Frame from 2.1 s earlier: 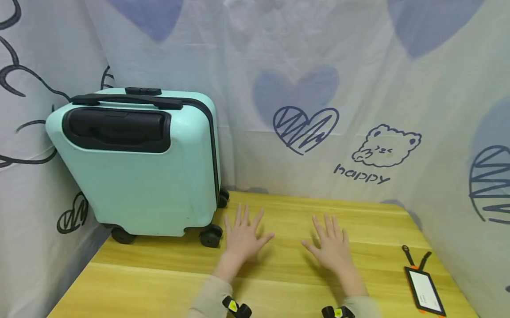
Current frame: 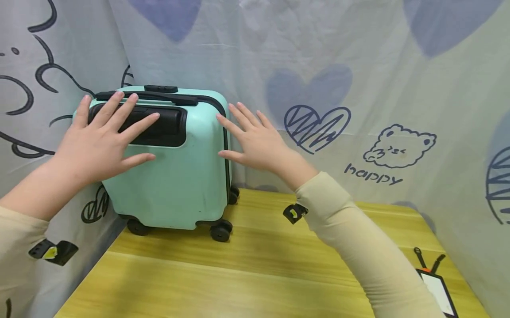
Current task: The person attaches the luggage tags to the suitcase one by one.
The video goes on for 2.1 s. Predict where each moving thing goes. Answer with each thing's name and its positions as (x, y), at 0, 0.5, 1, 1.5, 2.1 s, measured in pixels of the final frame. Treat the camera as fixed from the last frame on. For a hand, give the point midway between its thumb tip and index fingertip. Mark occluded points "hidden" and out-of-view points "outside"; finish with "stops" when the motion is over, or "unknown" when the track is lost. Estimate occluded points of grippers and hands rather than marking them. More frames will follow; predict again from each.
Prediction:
mint green suitcase: (159, 160) (159, 160) (164, 161) (182, 163) (215, 169)
left hand: (158, 137) (131, 127) unknown
right hand: (218, 136) (196, 126) (197, 130) (221, 133) (259, 139)

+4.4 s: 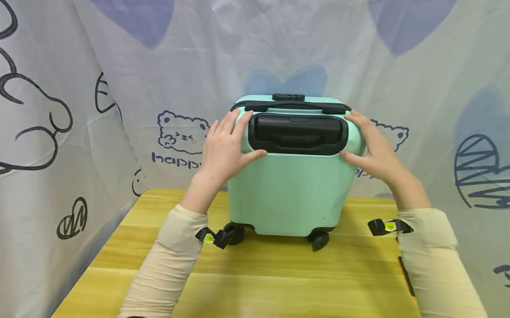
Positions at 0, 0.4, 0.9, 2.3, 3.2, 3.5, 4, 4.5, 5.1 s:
orange and black luggage tag: (407, 277) (407, 277) (407, 277) (407, 277) (408, 272) (408, 273) (408, 270) (405, 263) (397, 247)
right hand: (337, 135) (341, 137) (365, 169) (407, 242) (397, 252) (397, 252) (397, 248) (396, 244) (391, 230)

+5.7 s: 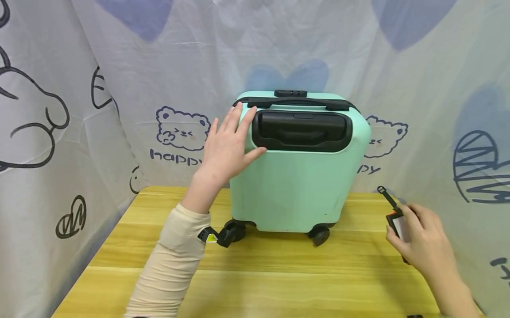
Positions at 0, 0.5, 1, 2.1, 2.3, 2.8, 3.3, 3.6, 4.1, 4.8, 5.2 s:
orange and black luggage tag: (401, 234) (394, 224) (382, 210) (343, 180) (335, 179) (327, 175) (323, 167) (305, 168) (313, 161) (310, 144) (306, 143)
right hand: (386, 214) (376, 204) (364, 191) (324, 160) (319, 159) (313, 152) (310, 134) (307, 133) (310, 123) (312, 102) (306, 99)

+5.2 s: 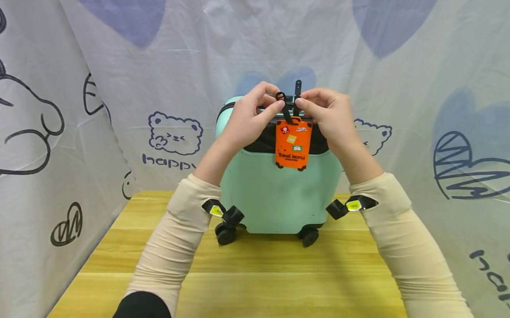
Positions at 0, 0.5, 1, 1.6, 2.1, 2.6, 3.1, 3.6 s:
orange and black luggage tag: (292, 145) (286, 148) (282, 151) (286, 148) (284, 148) (283, 149) (283, 153) (285, 154)
right hand: (292, 103) (287, 108) (285, 110) (289, 112) (288, 113) (286, 115) stops

